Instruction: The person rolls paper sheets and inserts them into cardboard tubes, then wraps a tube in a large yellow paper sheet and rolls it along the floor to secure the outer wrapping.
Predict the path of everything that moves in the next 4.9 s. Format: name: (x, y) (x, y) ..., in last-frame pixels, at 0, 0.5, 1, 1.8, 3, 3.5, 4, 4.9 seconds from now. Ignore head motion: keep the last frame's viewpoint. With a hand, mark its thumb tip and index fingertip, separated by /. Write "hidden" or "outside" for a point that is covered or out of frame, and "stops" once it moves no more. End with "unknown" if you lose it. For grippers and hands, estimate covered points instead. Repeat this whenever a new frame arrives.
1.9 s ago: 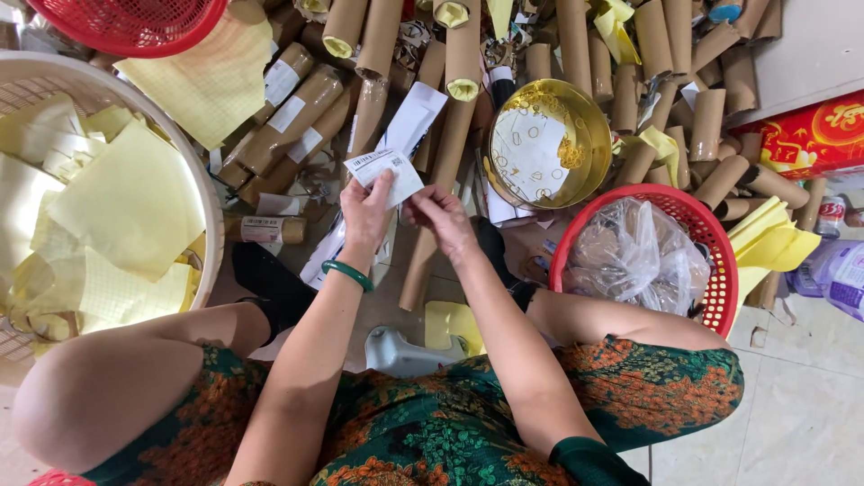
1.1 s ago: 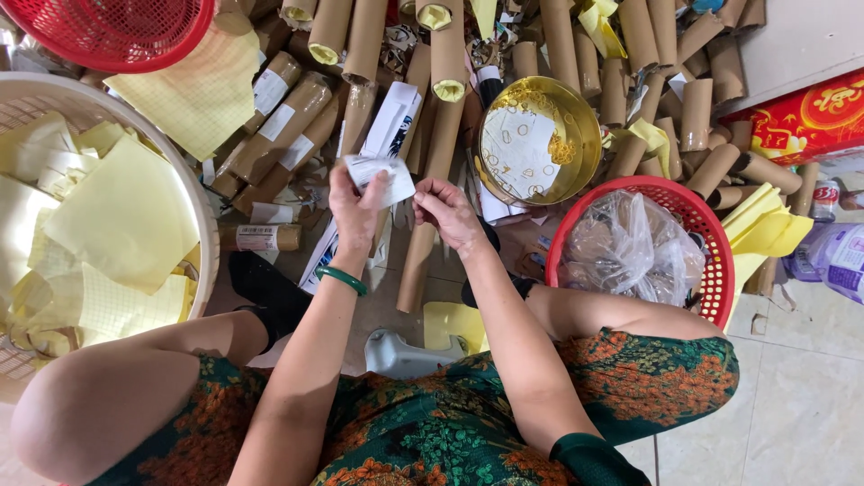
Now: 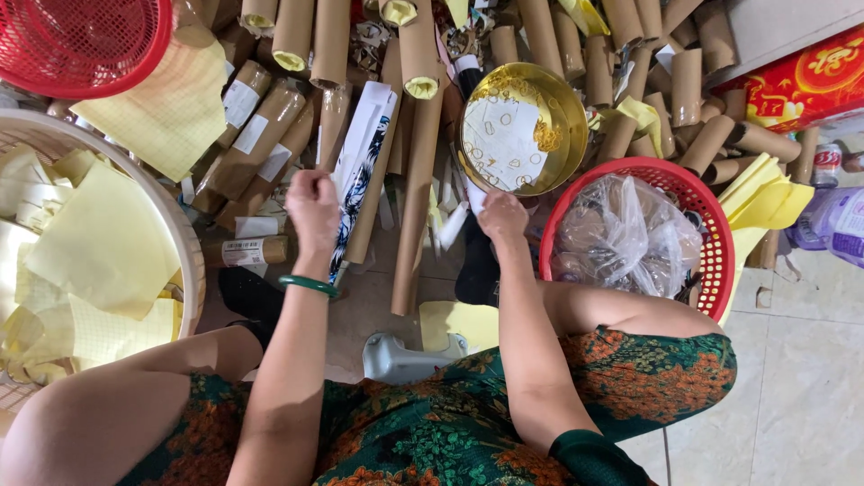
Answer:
rolled sheet with blue and black print: (354, 182) (354, 182) (354, 182) (354, 182) (371, 205) (405, 242) (387, 179) (294, 24)
left hand: (329, 178)/(334, 178) (430, 246)/(427, 231) (419, 242)/(401, 206) (403, 220)/(401, 233) (390, 231)/(382, 206) (410, 266)/(396, 223) (395, 200)/(386, 176) outside
right hand: (475, 206)/(481, 206) (430, 217)/(429, 210) (433, 220)/(434, 214) (414, 197)/(414, 196) (400, 188)/(405, 182) (512, 145)/(519, 142) (547, 142)/(573, 129) (452, 228)/(425, 207)

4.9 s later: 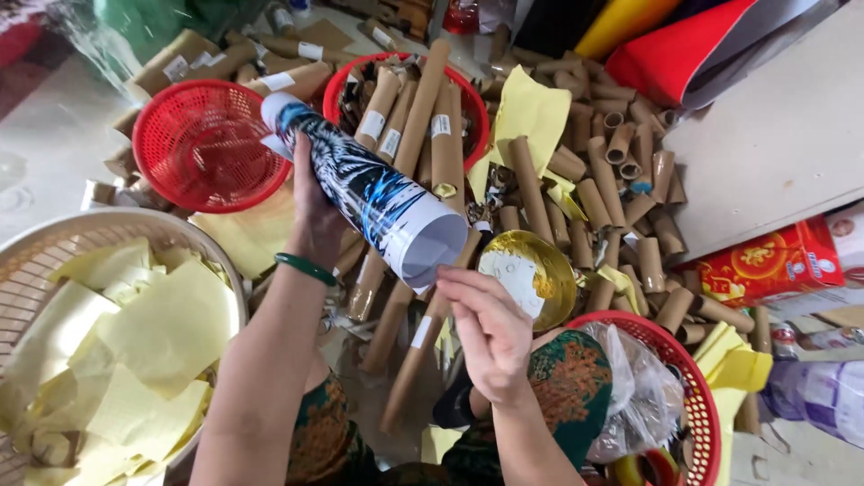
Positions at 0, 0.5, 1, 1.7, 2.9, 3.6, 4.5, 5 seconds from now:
rolled sheet with blue and black print: (362, 186) (355, 185) (366, 188) (376, 173) (366, 181) (409, 268) (345, 203) (316, 215)
left hand: (296, 126)/(339, 133) (314, 131)/(347, 140) (333, 144)/(364, 150) (363, 158)/(372, 150) (363, 165)/(387, 169) (388, 286)/(398, 231) (374, 205)/(397, 184) (353, 217)/(375, 207)
right hand: (462, 294)/(447, 281) (431, 294)/(419, 276) (444, 296)/(437, 292) (477, 288)/(471, 271) (446, 380)/(445, 310) (625, 321)/(617, 300) (524, 310)/(507, 296) (472, 366)/(468, 346)

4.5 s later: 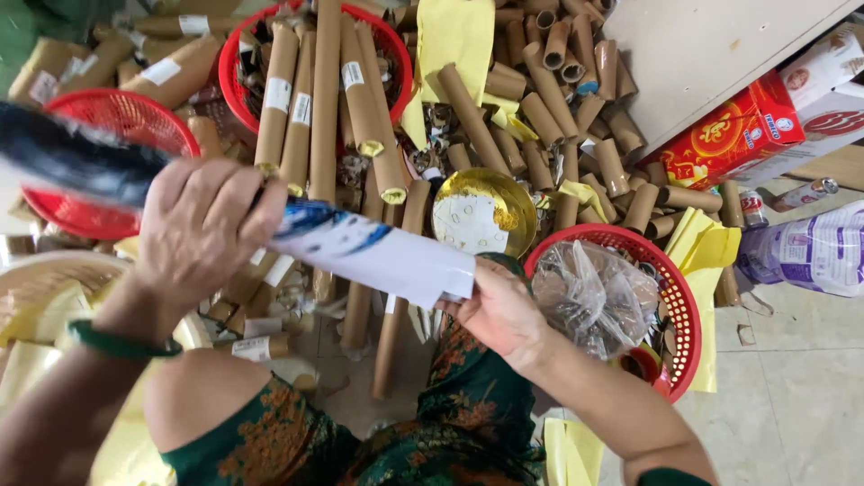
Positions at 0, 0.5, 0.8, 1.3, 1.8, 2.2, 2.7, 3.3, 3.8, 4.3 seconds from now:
rolled sheet with blue and black print: (243, 209) (223, 228) (211, 226) (258, 230) (365, 231) (380, 279) (378, 250) (335, 154) (365, 181) (422, 182)
small white paper slip: hidden hidden hidden hidden hidden (465, 213) (458, 212) (398, 157) (413, 182) (466, 193)
left hand: (268, 206)/(279, 178) (253, 224)/(273, 208) (263, 221)/(285, 212) (310, 234)/(327, 213) (373, 252)/(358, 207) (378, 282)/(370, 267) (374, 259)/(369, 249) (318, 150)/(342, 141) (356, 173)/(370, 171) (417, 161)/(428, 166)
right hand: (470, 271)/(451, 261) (438, 337)/(431, 317) (435, 343)/(421, 329) (471, 355)/(469, 343) (473, 175)/(473, 172) (464, 213)/(473, 200) (470, 216)/(471, 215) (433, 145)/(432, 140) (450, 186)/(453, 174) (479, 195)/(485, 190)

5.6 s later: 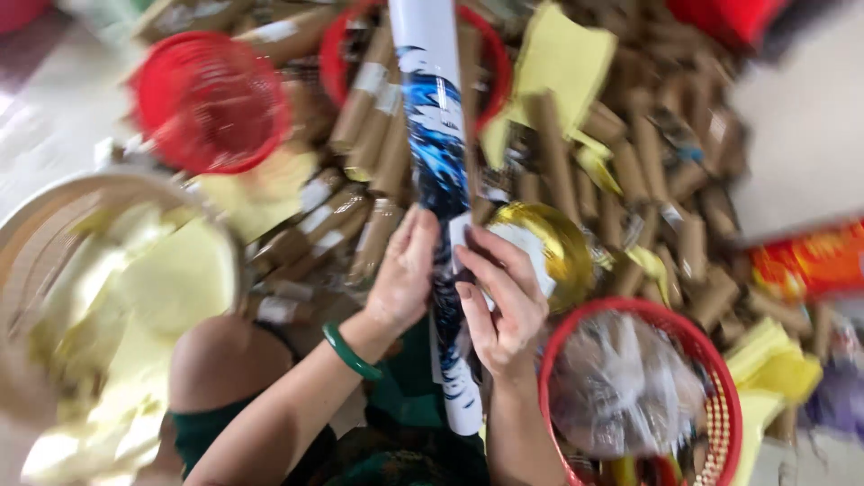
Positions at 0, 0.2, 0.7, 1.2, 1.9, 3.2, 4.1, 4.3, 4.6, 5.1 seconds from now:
rolled sheet with blue and black print: (444, 216) (348, 226) (138, 324) (145, 332) (135, 338) (369, 244) (469, 289) (429, 299) (351, 269) (322, 339)
small white paper slip: (460, 240) (362, 252) (165, 333) (162, 326) (154, 331) (380, 301) (444, 374) (420, 368) (374, 325) (313, 421)
large yellow grid paper sheet: (169, 281) (169, 281) (169, 281) (169, 281) (159, 324) (422, 289) (464, 377) (414, 406) (464, 323) (350, 375)
left hand: (429, 215)/(449, 216) (343, 245)/(347, 219) (185, 338)/(155, 323) (162, 331)/(151, 318) (155, 335)/(146, 330) (374, 311)/(373, 242) (420, 370)/(486, 280) (389, 366)/(454, 275) (343, 347)/(369, 215) (312, 394)/(294, 286)
right hand: (465, 276)/(472, 248) (361, 289)/(355, 267) (200, 348)/(198, 323) (183, 274)/(176, 265) (203, 265)/(208, 264) (483, 229)/(484, 222) (493, 333)/(477, 263) (470, 345)/(431, 269) (490, 310)/(530, 293) (331, 265)/(320, 247)

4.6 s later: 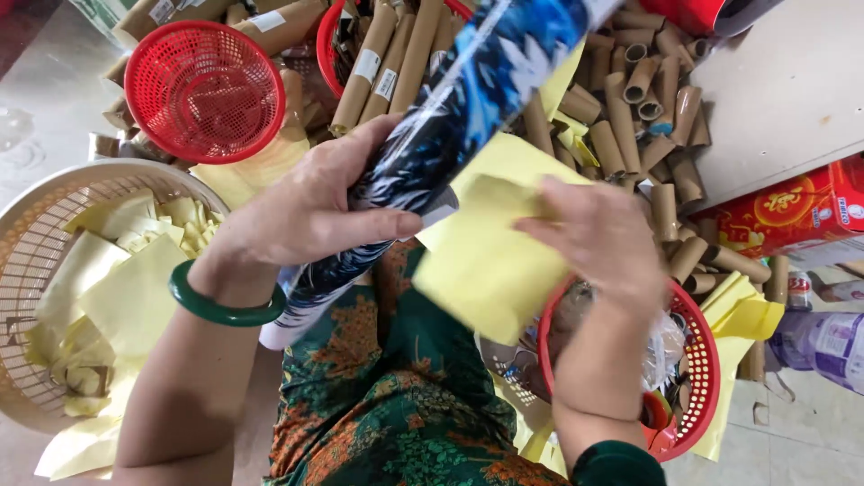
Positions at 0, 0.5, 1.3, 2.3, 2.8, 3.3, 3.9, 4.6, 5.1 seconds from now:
rolled sheet with blue and black print: (412, 169) (403, 212) (359, 303) (354, 307) (352, 302) (331, 306) (308, 312) (313, 312) (316, 308)
small white paper slip: (437, 208) (409, 269) hidden hidden hidden hidden hidden hidden hidden
large yellow grid paper sheet: (493, 236) (390, 302) (327, 289) (322, 300) (331, 294) (303, 299) (308, 307) (315, 306) (314, 317)
left hand: (412, 229)/(421, 127) (388, 273)/(388, 157) (372, 309)/(409, 281) (363, 310)/(396, 272) (380, 317)/(400, 287) (346, 319)/(384, 278) (319, 334)/(347, 280) (328, 334)/(362, 274) (332, 329)/(366, 274)
right hand: (514, 224)/(547, 206) (366, 205)/(352, 192) (470, 232)/(465, 213) (446, 226)/(438, 205) (246, 240)/(254, 234) (253, 244)/(254, 234) (495, 237)/(495, 238) (525, 238)/(523, 245) (506, 238)/(495, 248)

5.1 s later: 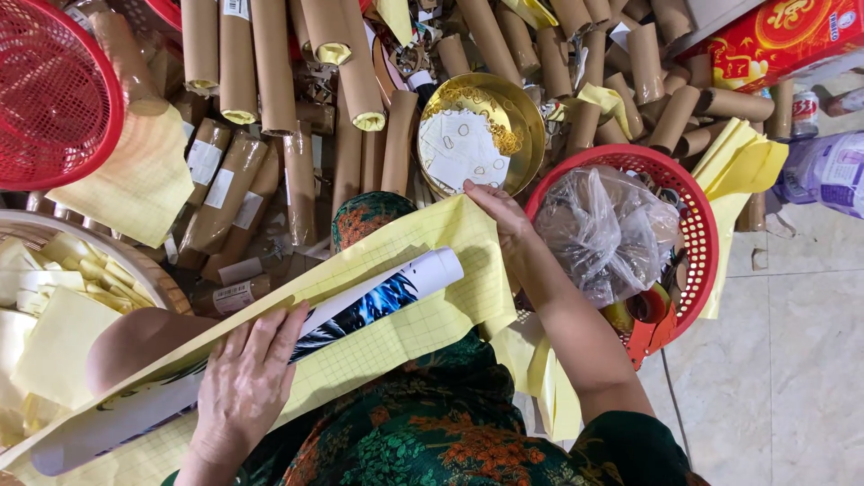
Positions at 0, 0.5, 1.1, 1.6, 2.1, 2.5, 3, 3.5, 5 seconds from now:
rolled sheet with blue and black print: (257, 354) (251, 357) (253, 350) (251, 345) (250, 350) (247, 348) (261, 335) (298, 334) (260, 341)
large yellow grid paper sheet: (270, 344) (262, 340) (274, 330) (265, 334) (260, 331) (255, 322) (290, 306) (295, 302) (251, 310)
left hand: (287, 362)/(302, 298) (288, 361)/(299, 291) (283, 349)/(293, 290) (283, 345)/(289, 285) (283, 345)/(285, 288) (281, 347)/(280, 288) (277, 351)/(278, 296) (302, 350)/(304, 290) (299, 341)/(311, 287)
right hand: (468, 183)/(460, 193) (504, 239)/(481, 222) (613, 263)/(615, 260) (547, 241)/(543, 229) (474, 250)/(482, 218) (543, 209)/(539, 204) (616, 199)/(588, 216) (543, 218)/(543, 198) (487, 266)/(485, 267)

